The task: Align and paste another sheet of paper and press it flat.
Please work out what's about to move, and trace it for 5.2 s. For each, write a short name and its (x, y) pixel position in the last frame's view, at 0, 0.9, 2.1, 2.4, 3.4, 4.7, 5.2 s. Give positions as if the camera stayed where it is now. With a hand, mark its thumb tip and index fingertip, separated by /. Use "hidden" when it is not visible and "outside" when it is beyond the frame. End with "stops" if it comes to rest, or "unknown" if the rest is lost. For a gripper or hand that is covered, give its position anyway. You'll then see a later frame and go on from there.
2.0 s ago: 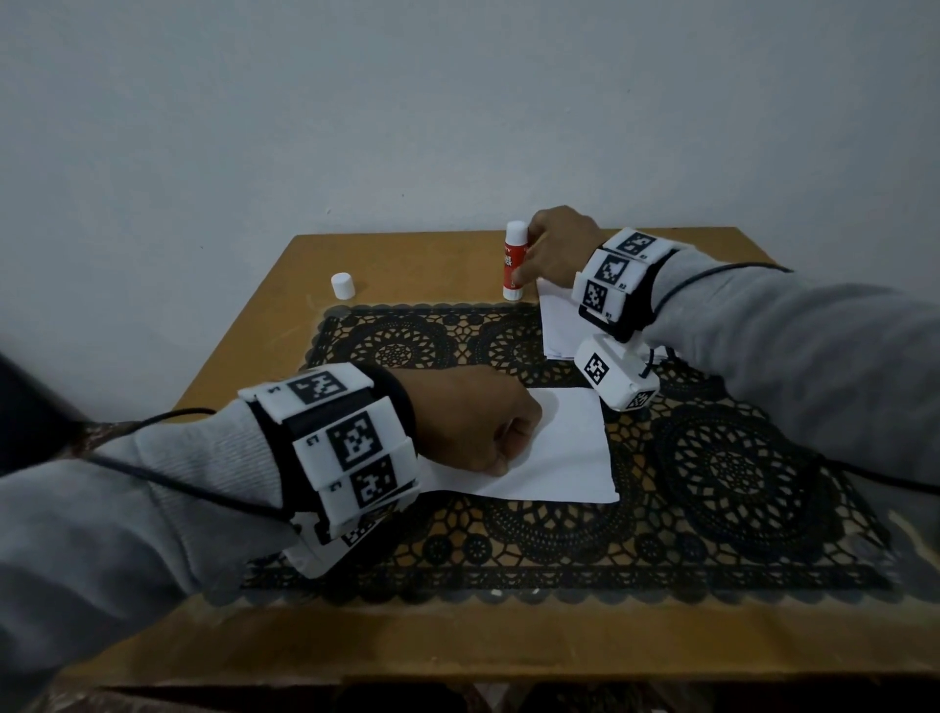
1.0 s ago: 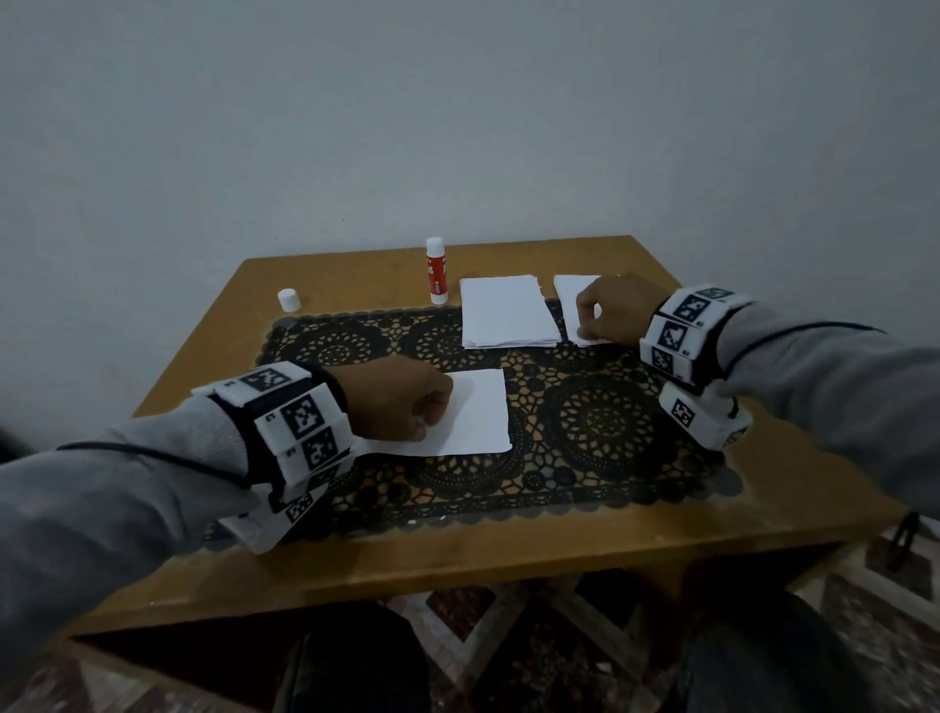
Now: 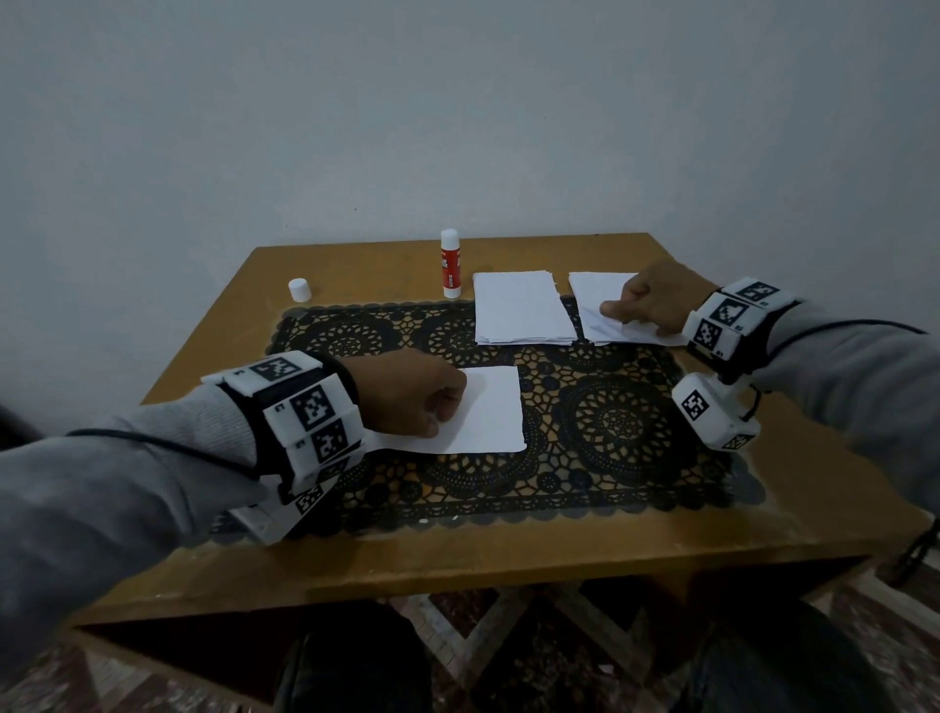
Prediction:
white paper sheet: (614, 304) (605, 251) (437, 380) (442, 400) (443, 409) (446, 409) (417, 411)
left hand: (437, 426)/(447, 415) (455, 345)/(456, 340) (378, 366)/(350, 372) (386, 379)/(352, 402) (403, 401)/(388, 363) (418, 438)/(429, 380) (392, 448)/(391, 382)
right hand: (601, 309)/(635, 322) (623, 212)/(624, 213) (495, 376)/(500, 359) (500, 385)/(511, 383) (481, 392)/(508, 356) (480, 438)/(474, 374) (416, 439)/(426, 379)

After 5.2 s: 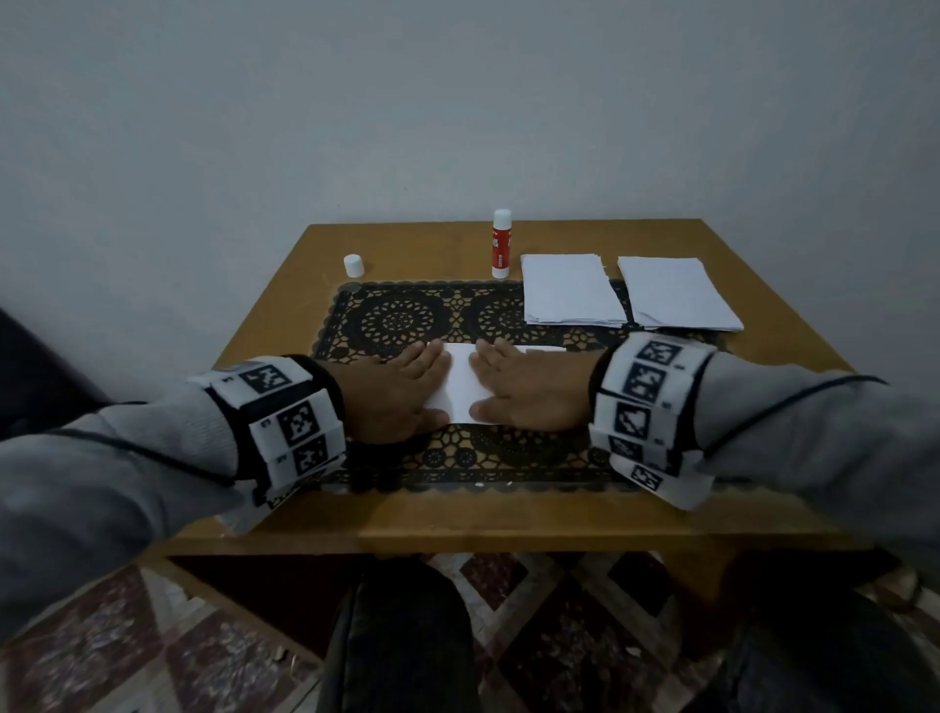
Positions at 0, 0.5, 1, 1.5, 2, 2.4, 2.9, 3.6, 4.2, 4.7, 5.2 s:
white paper sheet: (468, 384) (483, 384) (494, 381) stops
left hand: (445, 416)/(443, 355) (445, 416)/(445, 353) (486, 480)/(485, 402) (455, 457)/(449, 377) (457, 462)/(451, 378) (458, 461)/(453, 377) (501, 434)/(485, 372) (456, 403)/(445, 343) (479, 406)/(477, 346) (488, 405)/(484, 347) (472, 394)/(464, 339)
right hand: (470, 409)/(477, 354) (501, 421)/(505, 361) (526, 449)/(516, 386) (491, 490)/(486, 417) (517, 438)/(517, 372) (508, 412)/(509, 351) (511, 418)/(517, 344) (517, 419)/(522, 346) (495, 411)/(504, 346) (491, 409)/(505, 345) (517, 403)/(531, 343)

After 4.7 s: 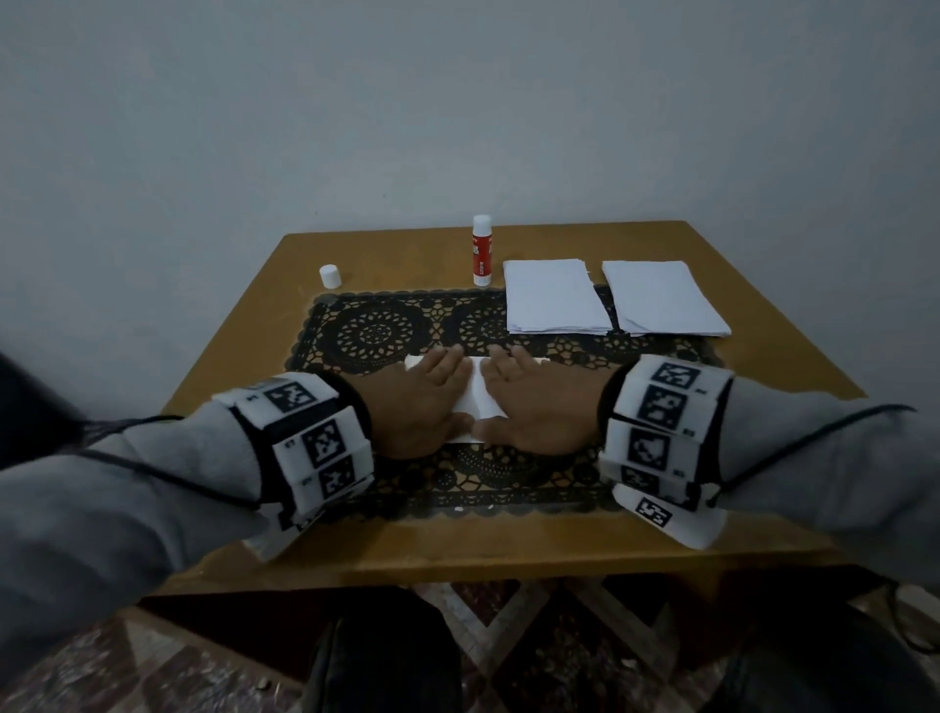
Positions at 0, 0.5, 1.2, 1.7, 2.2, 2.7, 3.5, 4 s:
white paper sheet: (476, 397) (478, 398) (470, 398) (475, 402) (461, 419) (458, 405) (312, 330) (292, 325)
left hand: (470, 421)/(465, 359) (453, 410)/(445, 352) (429, 383)/(418, 356) (398, 351)/(419, 352) (396, 378)/(359, 388) (380, 353)/(366, 364) (253, 340)/(248, 288) (253, 316)/(257, 309)
right hand: (472, 426)/(487, 356) (499, 418)/(514, 354) (514, 420)/(536, 394) (528, 400)/(542, 368) (495, 389)/(524, 365) (507, 376)/(527, 365) (381, 324)/(388, 328) (366, 324)/(373, 325)

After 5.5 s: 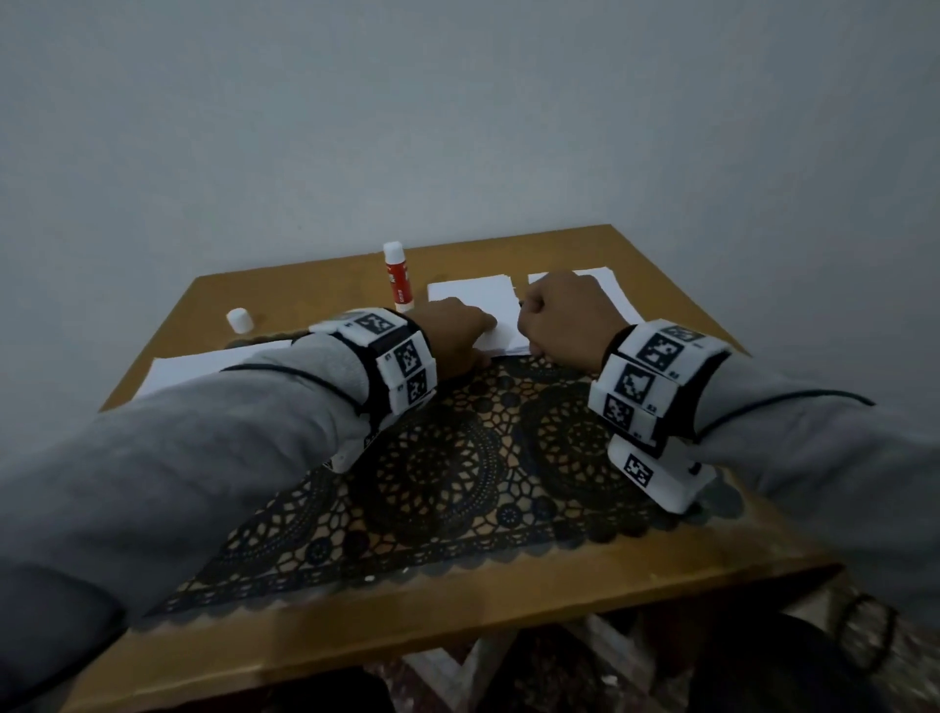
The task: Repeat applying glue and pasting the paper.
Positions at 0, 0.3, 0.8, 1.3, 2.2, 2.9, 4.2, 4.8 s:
red and white glue stick: (398, 276) (398, 276) (398, 276) (398, 276) (398, 276) (394, 261) (337, 390) (431, 380)
white paper sheet: (486, 309) (493, 312) (491, 309) (462, 387) (407, 452) stops
left hand: (492, 350)/(494, 318) (487, 346)/(491, 329) (474, 321)/(465, 325) (382, 390)/(399, 399) (300, 445)/(312, 461) (329, 470)/(358, 446) (382, 547)/(404, 464) (393, 520)/(414, 459)
right hand: (531, 316)/(533, 334) (533, 317)/(533, 328) (546, 311)/(553, 328) (544, 311)/(553, 321) (433, 295)/(449, 279) (381, 286)/(394, 279) (321, 396)/(338, 388) (410, 384)/(429, 378)

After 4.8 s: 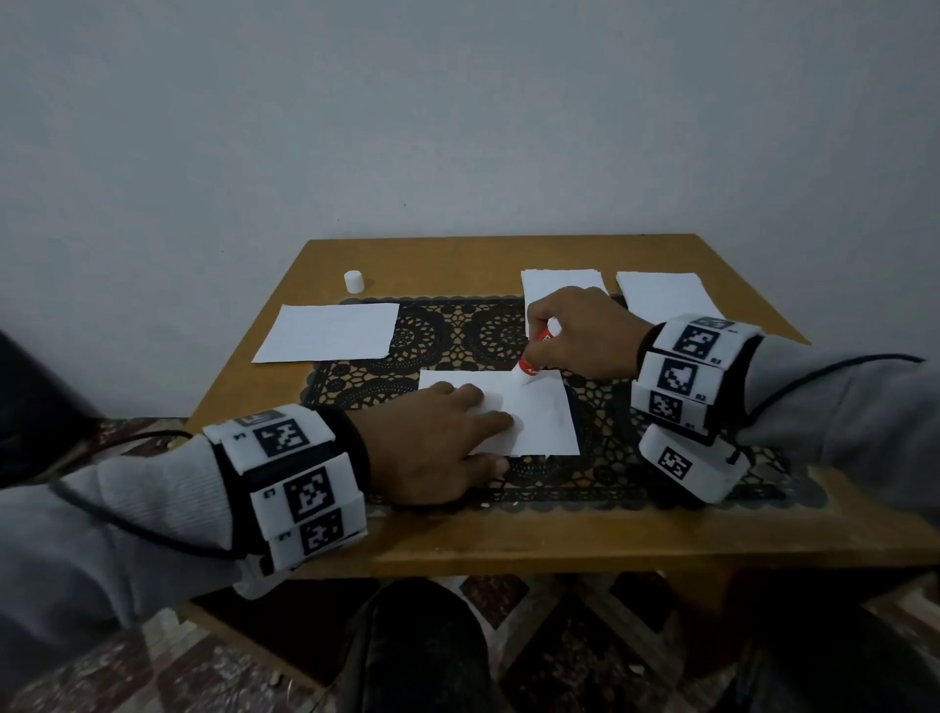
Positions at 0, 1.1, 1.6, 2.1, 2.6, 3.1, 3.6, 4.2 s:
red and white glue stick: (539, 350) (565, 366) (580, 429) (591, 359) (595, 363) (571, 351) (553, 353) (547, 329)
white paper sheet: (505, 412) (505, 412) (505, 412) (493, 410) (496, 424) (486, 409) (493, 417) (494, 417)
left hand: (509, 460)/(519, 415) (509, 433)/(535, 380) (507, 436)/(516, 352) (484, 429)/(479, 359) (475, 413)/(510, 414) (483, 416)/(482, 377) (488, 418)/(465, 387) (495, 420)/(499, 362)
right hand: (520, 351)/(535, 348) (540, 374)/(553, 370) (553, 431)/(567, 430) (578, 336)/(590, 355) (585, 343)/(595, 361) (560, 333)/(572, 347) (538, 341)/(555, 353) (533, 318)/(548, 328)

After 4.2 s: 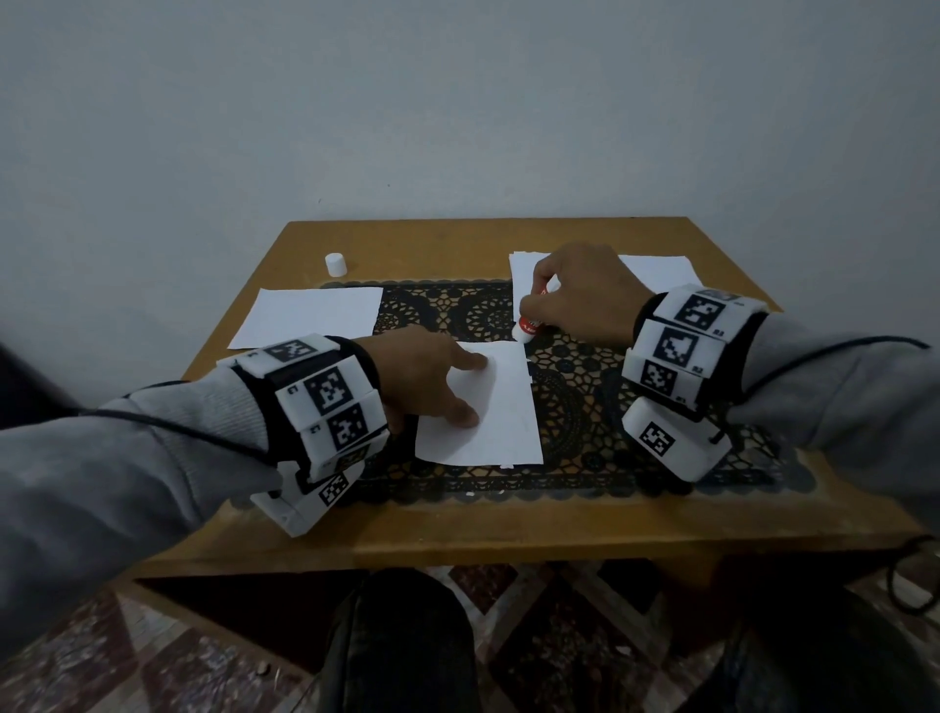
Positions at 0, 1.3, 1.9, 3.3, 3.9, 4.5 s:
red and white glue stick: (535, 313) (534, 399) (552, 399) (551, 338) (553, 384) (572, 378)
white paper sheet: (480, 403) (480, 403) (477, 404) (489, 382) stops
left hand: (482, 406)/(486, 347) (475, 413)/(480, 347) (458, 364)/(488, 361) (468, 397)/(472, 360) stops
right hand: (520, 301)/(536, 312) (506, 404)/(527, 408) (524, 397)/(547, 408) (535, 330)/(555, 337) (526, 374)/(547, 379) (548, 365)/(572, 381)

